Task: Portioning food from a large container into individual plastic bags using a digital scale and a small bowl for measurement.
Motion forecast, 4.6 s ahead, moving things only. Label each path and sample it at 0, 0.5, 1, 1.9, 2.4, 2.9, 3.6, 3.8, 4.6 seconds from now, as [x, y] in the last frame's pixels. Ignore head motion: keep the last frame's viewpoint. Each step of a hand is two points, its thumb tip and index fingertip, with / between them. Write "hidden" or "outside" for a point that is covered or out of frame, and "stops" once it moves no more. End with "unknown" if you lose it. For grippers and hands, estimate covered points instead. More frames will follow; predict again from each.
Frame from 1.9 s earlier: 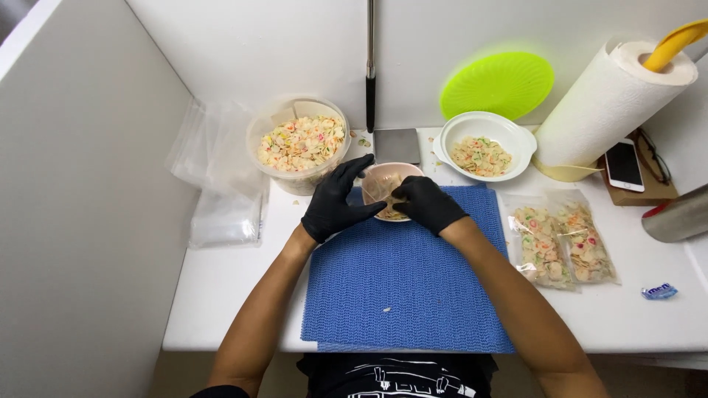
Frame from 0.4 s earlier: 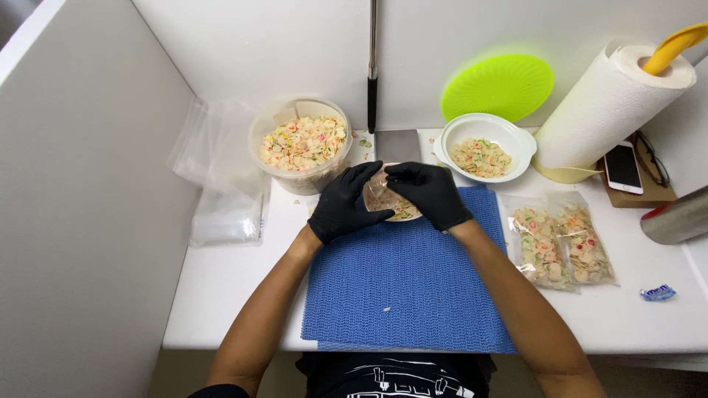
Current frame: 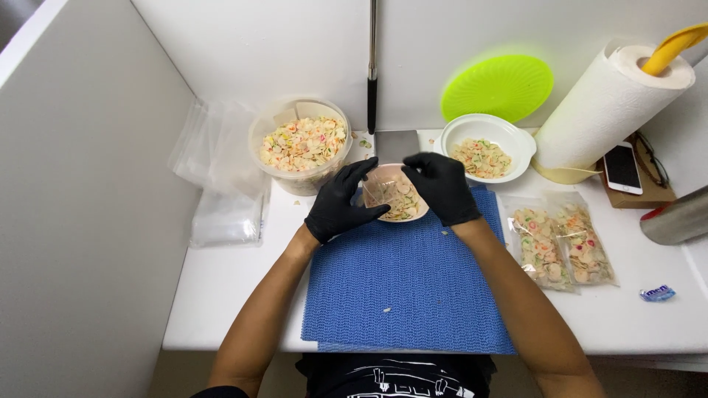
right hand: [401, 176]/[400, 165] [395, 204]/[394, 196] [397, 178]/[396, 173] [394, 181]/[393, 173] [394, 199]/[396, 196] [397, 186]/[397, 179] [401, 184]/[399, 176] [387, 188]/[386, 183] [393, 203]/[394, 200]

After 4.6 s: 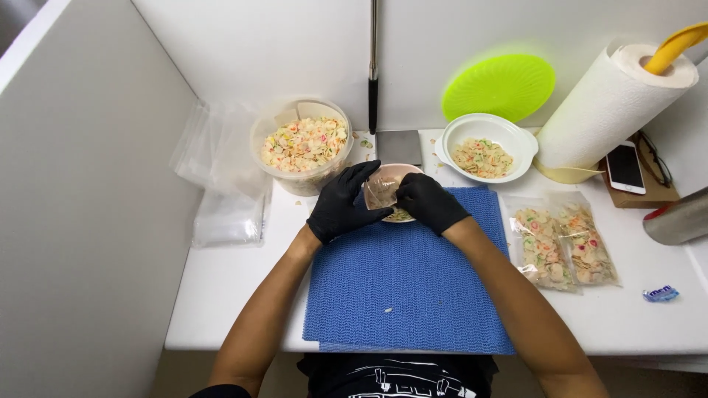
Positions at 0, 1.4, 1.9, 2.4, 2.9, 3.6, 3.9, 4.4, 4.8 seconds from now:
right hand: [395, 203]/[395, 199] [397, 179]/[403, 171] [397, 180]/[398, 175] [395, 196]/[399, 191] [396, 203]/[396, 194] [395, 191]/[396, 182] [399, 192]/[400, 181] [393, 176]/[391, 170] [394, 202]/[395, 197]

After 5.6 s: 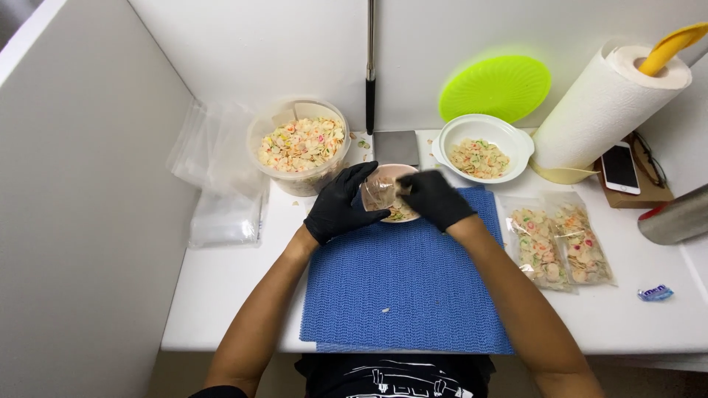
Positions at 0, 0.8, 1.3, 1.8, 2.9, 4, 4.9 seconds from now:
right hand: [397, 195]/[396, 186] [402, 187]/[398, 181] [393, 204]/[393, 199] [392, 185]/[389, 175] [386, 185]/[386, 178] [392, 182]/[394, 180] [395, 179]/[394, 170]

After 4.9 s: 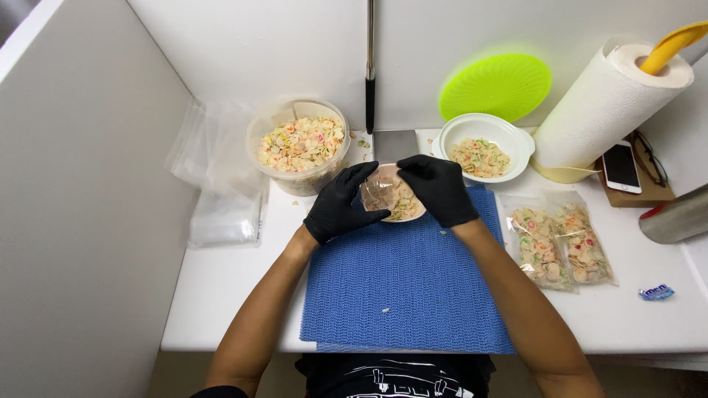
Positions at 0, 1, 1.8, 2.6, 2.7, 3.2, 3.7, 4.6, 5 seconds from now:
right hand: [395, 178]/[394, 168] [396, 186]/[394, 182] [392, 202]/[392, 193] [397, 177]/[395, 169] [396, 194]/[398, 184] [397, 183]/[394, 176] [392, 200]/[394, 196] [393, 182]/[395, 178] [393, 205]/[393, 198]

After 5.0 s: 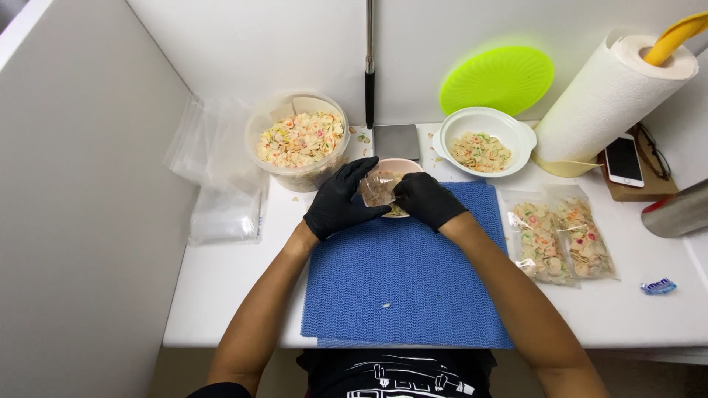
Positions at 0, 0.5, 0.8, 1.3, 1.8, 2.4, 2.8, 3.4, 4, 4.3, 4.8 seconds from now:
right hand: [393, 201]/[393, 194] [395, 191]/[393, 185] [394, 189]/[395, 184] [395, 175]/[395, 172] [395, 191]/[395, 186] [392, 177]/[387, 172] [393, 199]/[394, 195] [393, 202]/[394, 193] [396, 178]/[398, 173] [392, 194]/[393, 191] [398, 182]/[396, 175]

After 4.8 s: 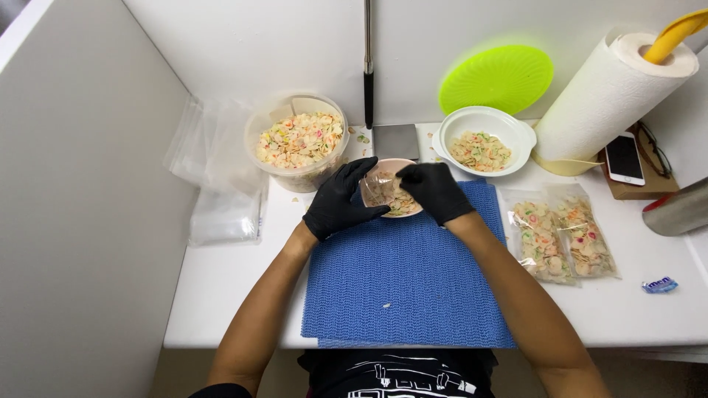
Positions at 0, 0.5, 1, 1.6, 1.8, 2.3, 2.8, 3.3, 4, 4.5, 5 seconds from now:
right hand: [397, 182]/[396, 175] [392, 198]/[393, 192] [394, 196]/[393, 191] [393, 198]/[394, 189] [392, 198]/[393, 195] [396, 172]/[394, 163] [394, 198]/[396, 195] [392, 177]/[393, 171] [390, 180]/[394, 176] [394, 196]/[394, 190] [396, 180]/[397, 173]

